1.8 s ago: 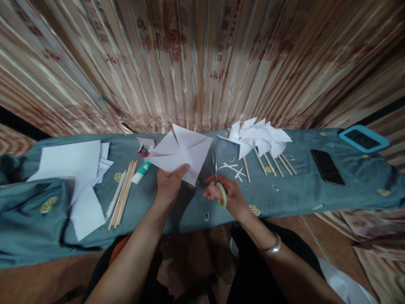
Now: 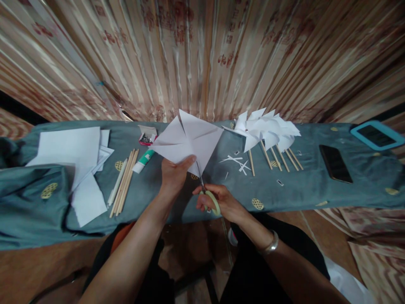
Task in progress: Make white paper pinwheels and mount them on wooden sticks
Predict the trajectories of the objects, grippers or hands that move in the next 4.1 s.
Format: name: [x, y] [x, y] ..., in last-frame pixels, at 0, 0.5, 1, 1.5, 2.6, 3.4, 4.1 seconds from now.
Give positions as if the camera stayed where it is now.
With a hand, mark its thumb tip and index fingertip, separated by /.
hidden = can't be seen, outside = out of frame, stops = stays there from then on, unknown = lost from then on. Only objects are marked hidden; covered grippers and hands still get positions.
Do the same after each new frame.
white paper square with diagonal slits: [189, 141] [187, 141] [187, 140] [187, 142] [193, 147] [196, 148] [197, 148]
left hand: [196, 156]/[188, 148] [195, 155]/[188, 150] [195, 155]/[186, 148] [192, 154]/[186, 151] [196, 160]/[190, 157] stops
right hand: [196, 198]/[195, 197] [195, 199]/[195, 196] [194, 200]/[196, 196] [196, 199]/[197, 195] [198, 196]/[199, 193] [197, 195]/[200, 187] [197, 194]/[201, 179]

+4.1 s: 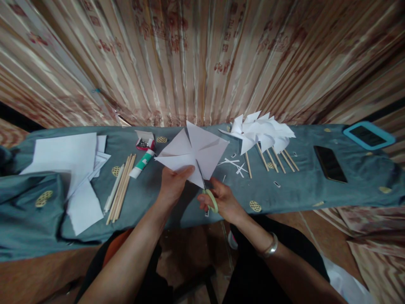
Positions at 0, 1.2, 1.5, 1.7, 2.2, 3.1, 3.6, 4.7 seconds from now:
white paper square with diagonal slits: [194, 153] [194, 154] [194, 155] [193, 155] [193, 156] [174, 162] [195, 177] [194, 177]
green-handled scissors: [205, 189] [205, 189] [206, 189] [206, 189] [206, 189] [230, 189] [241, 174] [242, 178]
green and white glue stick: [143, 163] [143, 163] [143, 163] [143, 163] [143, 163] [143, 163] [143, 163] [133, 164]
left hand: [196, 167]/[190, 163] [196, 169]/[191, 164] [196, 169]/[192, 165] [197, 168]/[191, 165] [196, 168]/[192, 164] [179, 171]/[171, 163] [189, 191]/[177, 167] [140, 172]/[134, 159]
right hand: [195, 199]/[198, 183] [194, 197]/[200, 184] [195, 197]/[199, 185] [195, 197]/[199, 186] [195, 196]/[201, 187] [224, 198]/[230, 188] [243, 182]/[246, 178] [199, 187]/[192, 175]

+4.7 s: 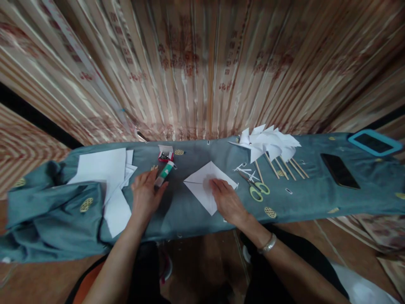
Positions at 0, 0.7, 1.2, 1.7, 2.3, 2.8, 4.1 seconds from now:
green and white glue stick: [165, 172] [185, 173] [210, 169] [221, 166] [228, 167] [221, 169] [217, 174]
white glue stick cap: [159, 182] [173, 183] [182, 186] [167, 177] stops
left hand: [165, 180]/[159, 169] [176, 181]/[175, 174] [189, 187]/[185, 180] [170, 178]/[169, 171] [198, 190]/[206, 184] [214, 204]/[214, 192] [214, 206]/[215, 192]
right hand: [216, 194]/[208, 183] [200, 191]/[198, 178] [215, 167]/[213, 171] [223, 164]/[222, 168] [230, 163]/[227, 167] [219, 173]/[219, 173] [213, 179]/[217, 177]

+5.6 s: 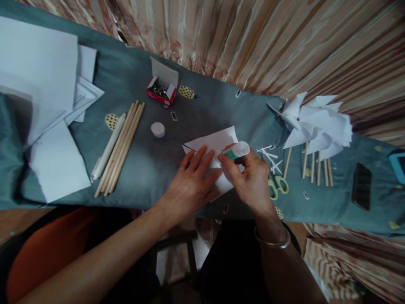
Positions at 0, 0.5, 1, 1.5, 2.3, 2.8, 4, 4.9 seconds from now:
green and white glue stick: [235, 152] [232, 155] [233, 156] [233, 159] [238, 162] [239, 161] [236, 155] [238, 160]
right hand: [221, 157]/[225, 154] [220, 159]/[222, 154] [220, 162]/[222, 156] [221, 165]/[222, 159] [224, 168]/[226, 160] [225, 167]/[227, 160] [222, 161]/[224, 154] [224, 167]/[226, 161]

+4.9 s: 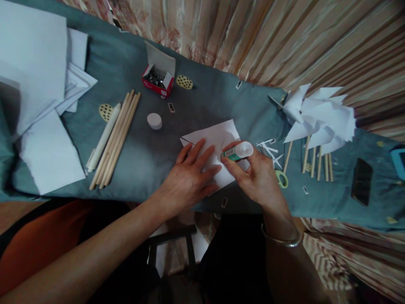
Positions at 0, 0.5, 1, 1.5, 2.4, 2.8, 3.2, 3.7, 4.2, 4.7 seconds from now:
green and white glue stick: [237, 153] [284, 147] [244, 145] [231, 140] [215, 144] [212, 147] [211, 151] [195, 159] [155, 118] [156, 118]
white glue stick cap: [154, 121] [154, 121] [154, 121] [165, 121] [182, 132] [182, 135] [187, 144] [172, 155] [136, 127] [136, 128]
left hand: [215, 186]/[219, 169] [214, 183]/[222, 166] [161, 127]/[158, 95] [169, 125]/[166, 112] [188, 139]/[183, 124] [187, 143]/[183, 127] [191, 151]/[188, 135] [194, 167]/[188, 151] [149, 129]/[147, 118] [192, 174]/[206, 169]
right hand: [223, 160]/[225, 154] [288, 142]/[269, 142] [262, 139]/[245, 143] [246, 138]/[240, 137] [226, 146]/[224, 141] [220, 149]/[219, 143] [216, 152]/[215, 147] [199, 160]/[199, 151] [227, 159]/[224, 151] [241, 176]/[226, 168]

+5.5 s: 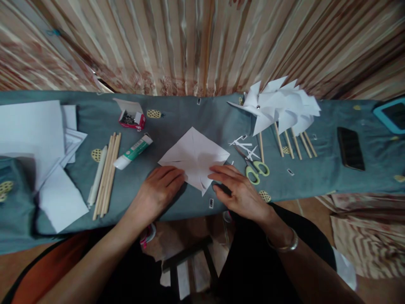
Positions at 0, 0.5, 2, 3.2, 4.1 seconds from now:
left hand: [180, 185]/[186, 178] [187, 192]/[191, 187] [191, 184]/[197, 183] stops
right hand: [217, 185]/[207, 179] [206, 185]/[203, 186] [213, 181]/[200, 175] [208, 179]/[195, 171] [208, 179]/[196, 170]

